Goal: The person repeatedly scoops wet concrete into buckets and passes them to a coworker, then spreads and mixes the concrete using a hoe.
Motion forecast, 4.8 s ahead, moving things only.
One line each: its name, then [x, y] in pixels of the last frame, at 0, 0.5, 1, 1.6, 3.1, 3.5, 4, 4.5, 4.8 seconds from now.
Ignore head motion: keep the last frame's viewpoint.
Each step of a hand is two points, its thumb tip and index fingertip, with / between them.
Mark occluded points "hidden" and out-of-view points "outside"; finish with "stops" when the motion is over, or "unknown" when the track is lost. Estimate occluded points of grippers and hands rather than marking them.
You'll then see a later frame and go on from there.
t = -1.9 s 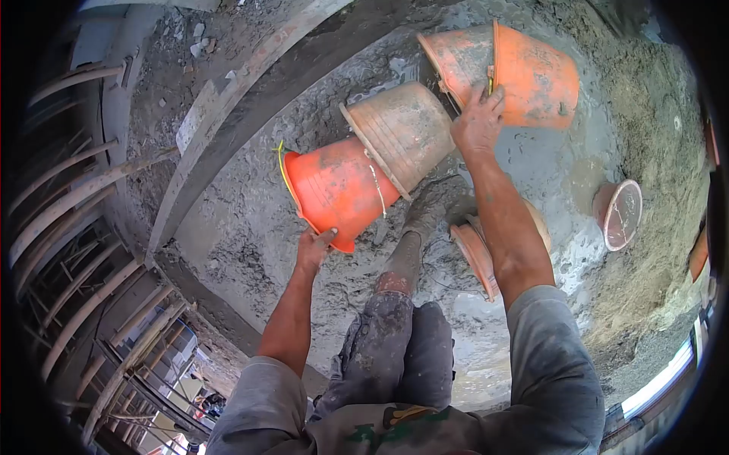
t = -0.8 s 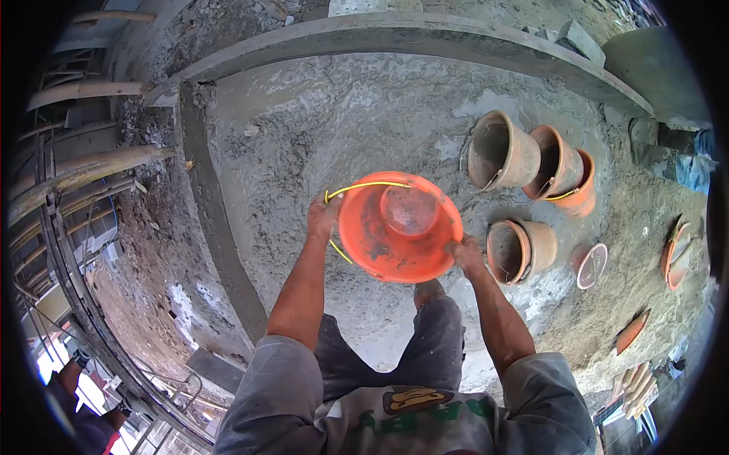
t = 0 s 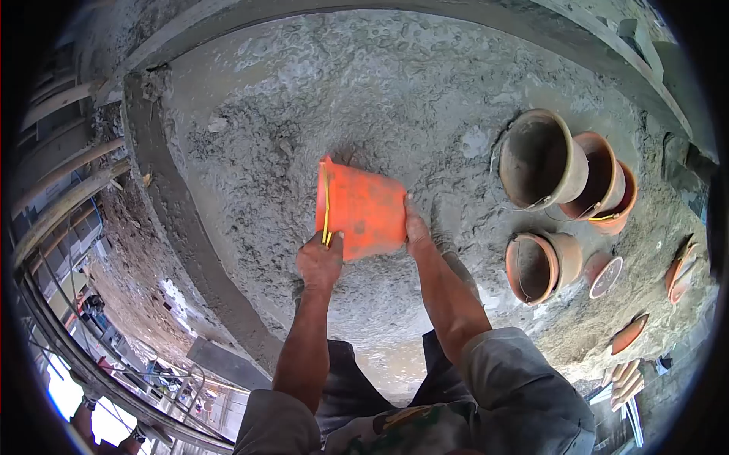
bright orange bucket with yellow handle: [362, 212] [519, 80] [293, 99] [383, 207] [343, 89] [225, 184] [409, 87] [279, 181] [222, 233]
tan cement-stained bucket: [542, 160] [542, 160] [542, 160] [534, 157] [524, 259] stops
left hand: [342, 236]/[333, 242] [461, 74]/[458, 81] [247, 114]/[256, 119] [307, 216]/[313, 216] [292, 92]/[297, 105] [211, 229]/[223, 226] [338, 107]/[355, 127] [238, 246]/[243, 258] [202, 291]/[210, 305]
right hand: [414, 196]/[398, 207] [583, 93]/[573, 90] [346, 70]/[377, 68] [549, 164]/[573, 148] [387, 55]/[429, 60] [214, 158]/[239, 122] [467, 62]/[478, 71] [332, 143]/[341, 138] [254, 185]/[272, 188]

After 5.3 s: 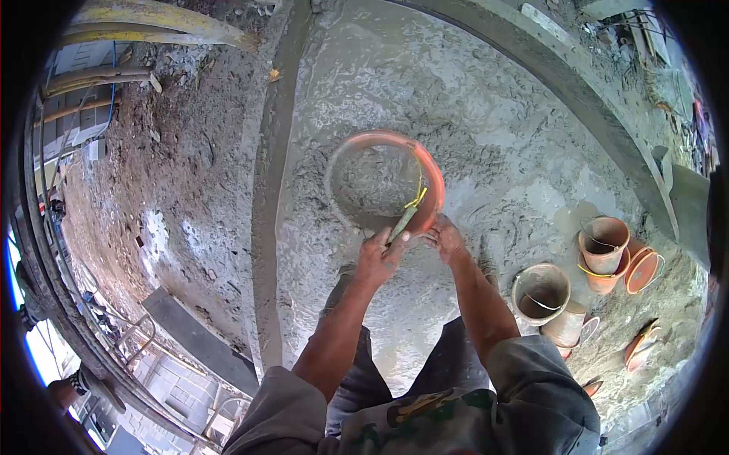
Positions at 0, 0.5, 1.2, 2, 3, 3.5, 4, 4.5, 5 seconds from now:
bright orange bucket with yellow handle: [384, 185] [313, 269] hidden hidden hidden hidden hidden hidden hidden
tan cement-stained bucket: [541, 293] [541, 293] [541, 293] [541, 293] [576, 159] [464, 115] [335, 181] [363, 196] [323, 222]
left hand: [406, 233]/[394, 236] [255, 291]/[272, 297] unknown
right hand: [438, 210]/[428, 215] [408, 271]/[412, 269] unknown

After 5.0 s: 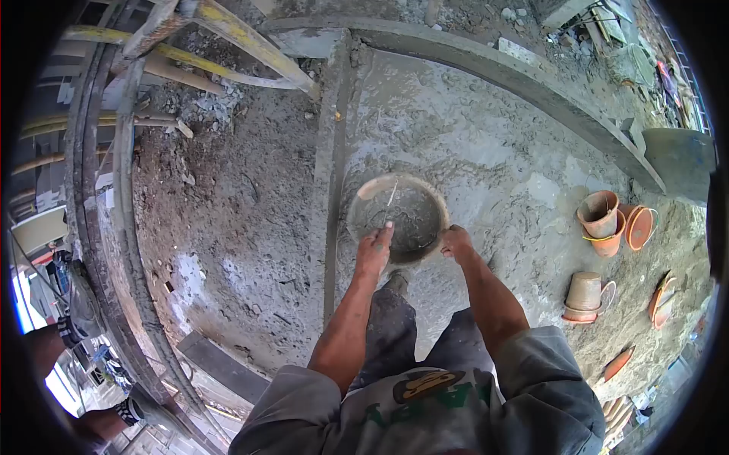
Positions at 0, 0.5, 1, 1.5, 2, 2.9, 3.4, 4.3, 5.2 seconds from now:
tan cement-stained bucket: [399, 220] [194, 408] hidden hidden hidden hidden hidden hidden hidden
faded orange bucket with wire handle: [598, 213] [598, 213] [598, 213] [598, 213] [598, 213] [598, 219] [586, 178] [536, 196] [434, 219]
right hand: [438, 234]/[441, 236] [293, 423]/[299, 410] [292, 400]/[282, 329] [561, 311]/[560, 309] [521, 363]/[519, 364] [584, 220]/[590, 235] [585, 200]/[597, 199] [562, 193]/[552, 192] [456, 210]/[451, 218]

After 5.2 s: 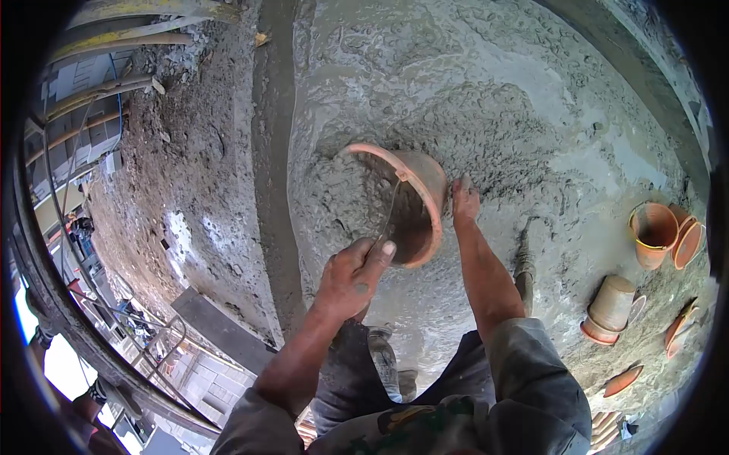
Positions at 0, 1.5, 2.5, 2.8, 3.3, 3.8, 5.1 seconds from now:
orange bucket with yellow handle: [653, 233] [653, 233] [653, 233] [653, 233] [650, 235] [645, 230] [496, 323]
right hand: [464, 175]/[456, 185] [666, 381]/[661, 362] [636, 380]/[632, 377] [588, 390]/[586, 390] [662, 280]/[666, 274] [662, 246]/[662, 235] [458, 367]/[465, 364]

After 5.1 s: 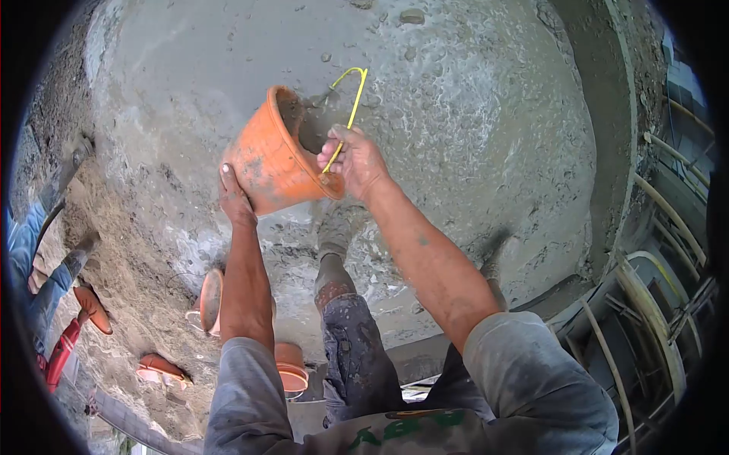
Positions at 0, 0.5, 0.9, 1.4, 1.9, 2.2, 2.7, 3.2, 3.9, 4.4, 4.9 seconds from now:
orange bucket with yellow handle: [281, 154] [380, 143] [511, 171] [537, 189] [551, 203] [658, 302] hidden hidden hidden hidden hidden
cement-coated orange bucket: [211, 300] [211, 300] [211, 300] [211, 300] [211, 300] [211, 300] [211, 300] [211, 300] [221, 299] [298, 242] [333, 235]
left hand: [224, 167]/[226, 166] [387, 131]/[375, 137] [513, 148]/[502, 158] [418, 195]/[404, 197] [351, 333]/[353, 317] [501, 334]/[485, 318] outside [387, 403]/[385, 392] [268, 362]/[274, 354] [225, 301]/[229, 291] [290, 259]/[295, 258]
right hand: [338, 127]/[331, 141] [533, 168]/[532, 184] [612, 214]/[611, 226] [585, 241]/[578, 253] [617, 257]/[616, 260] unknown

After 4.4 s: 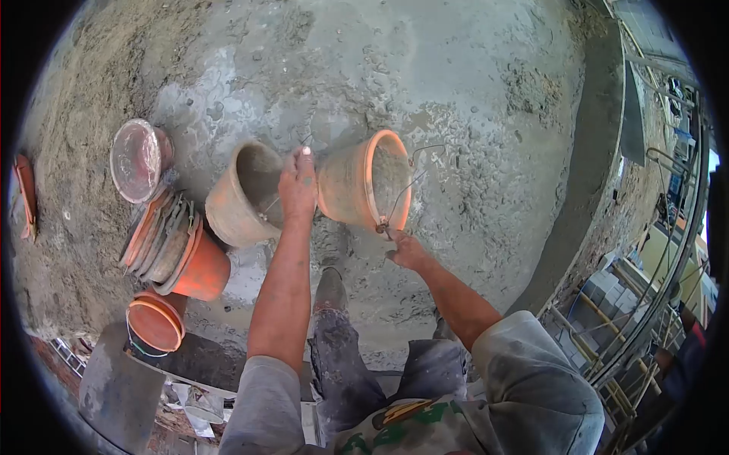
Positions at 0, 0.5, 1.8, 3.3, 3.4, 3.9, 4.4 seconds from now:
cement-coated orange bucket: [364, 182] [385, 203] [503, 254] [604, 386] [612, 399] [626, 399] hidden
left hand: [312, 153]/[303, 152] [361, 187]/[339, 193] [501, 250]/[495, 244] [575, 310]/[562, 305] [586, 311]/[574, 304] [516, 339]/[497, 333] [326, 305]/[304, 301]
right hand: [386, 245]/[386, 235] [389, 199]/[390, 196] [517, 289]/[517, 287] [618, 395]/[613, 395] [624, 408]/[620, 408] [645, 416]/[643, 414] [560, 359]/[558, 354]

